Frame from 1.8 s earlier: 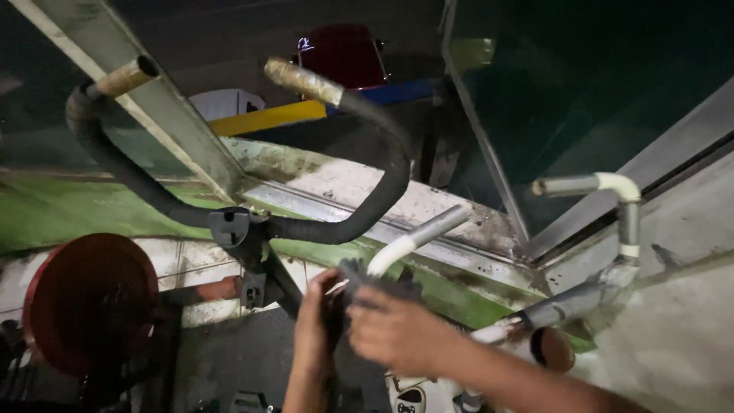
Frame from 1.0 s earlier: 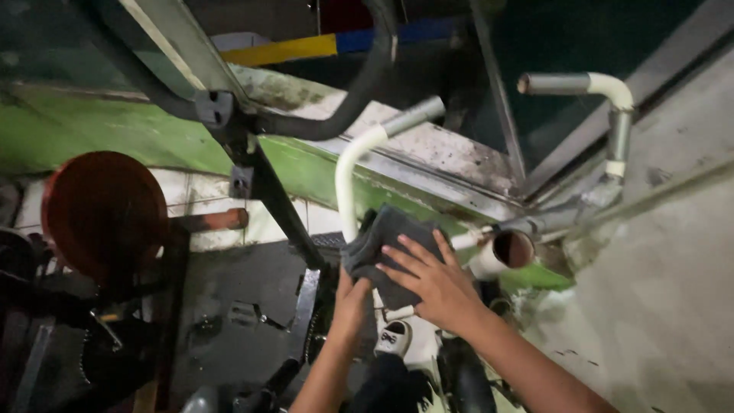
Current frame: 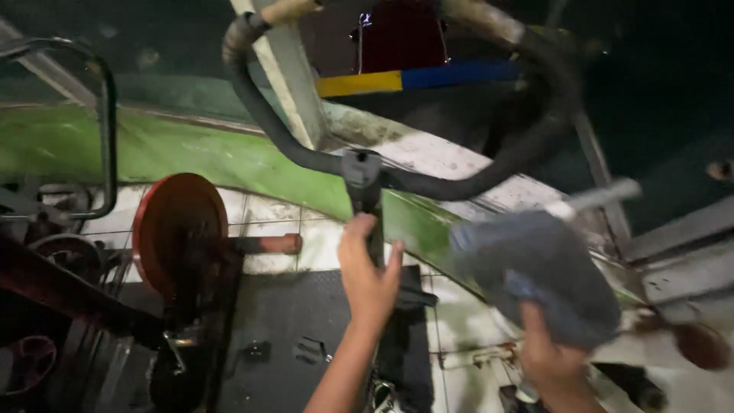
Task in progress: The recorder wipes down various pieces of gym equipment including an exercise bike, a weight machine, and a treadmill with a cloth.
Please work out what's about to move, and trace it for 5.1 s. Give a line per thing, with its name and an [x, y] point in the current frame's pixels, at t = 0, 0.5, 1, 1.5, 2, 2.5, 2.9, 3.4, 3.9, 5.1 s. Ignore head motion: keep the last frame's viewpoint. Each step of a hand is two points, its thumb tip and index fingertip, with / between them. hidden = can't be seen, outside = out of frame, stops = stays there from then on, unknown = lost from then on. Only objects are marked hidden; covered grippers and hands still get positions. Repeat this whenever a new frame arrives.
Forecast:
gray cleaning cloth: [537, 273] [421, 173] [420, 173] [423, 177] [422, 177] [361, 179] [299, 171] [288, 131] [346, 168] [493, 94]
left hand: [399, 244]/[371, 218] [391, 215]/[366, 188] [395, 216]/[372, 185] [390, 219]/[368, 191] [393, 226]/[389, 198] [348, 213]/[342, 190] [299, 206]/[286, 191] [311, 213]/[297, 198] [346, 209]/[332, 186] [452, 129]/[443, 129]
right hand: [525, 301]/[531, 277] [396, 210]/[405, 185] [385, 214]/[407, 178] [383, 223]/[412, 177] [381, 224]/[412, 181] [331, 224]/[351, 178] [283, 224]/[290, 173] [292, 164]/[297, 105] [373, 209]/[354, 170] [506, 75]/[500, 85]

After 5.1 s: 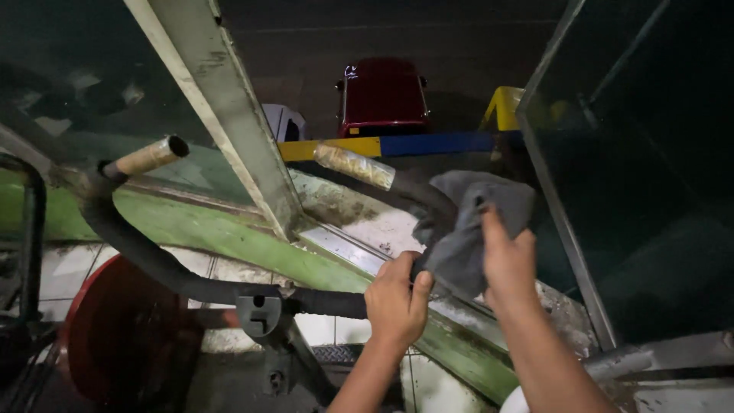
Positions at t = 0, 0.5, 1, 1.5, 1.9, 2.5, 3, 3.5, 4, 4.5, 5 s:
gray cleaning cloth: [473, 224] [449, 346] [549, 344] [526, 383] [538, 360] [610, 365] [569, 390] [555, 362] [470, 388] [247, 264] [235, 196]
left hand: [430, 270]/[420, 259] [427, 290]/[422, 251] [439, 281]/[416, 240] [490, 383]/[495, 341] [479, 373]/[488, 345] [494, 351]/[500, 323] [499, 371]/[474, 334] [501, 380]/[491, 336] [433, 362]/[458, 344] [195, 269]/[152, 253] [217, 276]/[176, 256]
right hand: [485, 208]/[479, 212] [450, 324]/[464, 324] [538, 344]/[576, 319] outside/[507, 374] [527, 404]/[542, 354] outside/[586, 394] [514, 370]/[539, 351] outside/[547, 376] [472, 412]/[489, 381] [242, 315]/[253, 258] [222, 194]/[238, 186]

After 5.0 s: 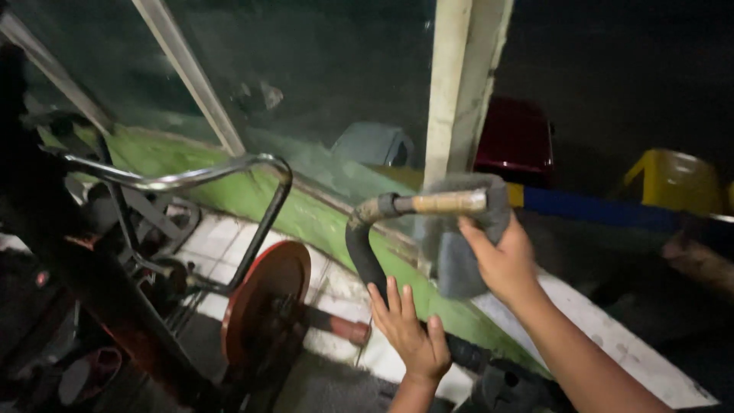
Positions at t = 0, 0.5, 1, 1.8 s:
gray cleaning cloth: [463, 235] [467, 338] [412, 288] [524, 349]
left hand: [434, 313]/[406, 282] [462, 345]/[430, 301] [443, 335]/[436, 304] [453, 328]/[453, 302]
right hand: [458, 232]/[462, 224] [491, 350]/[461, 332] [418, 313]/[407, 293] [583, 394]/[533, 344]

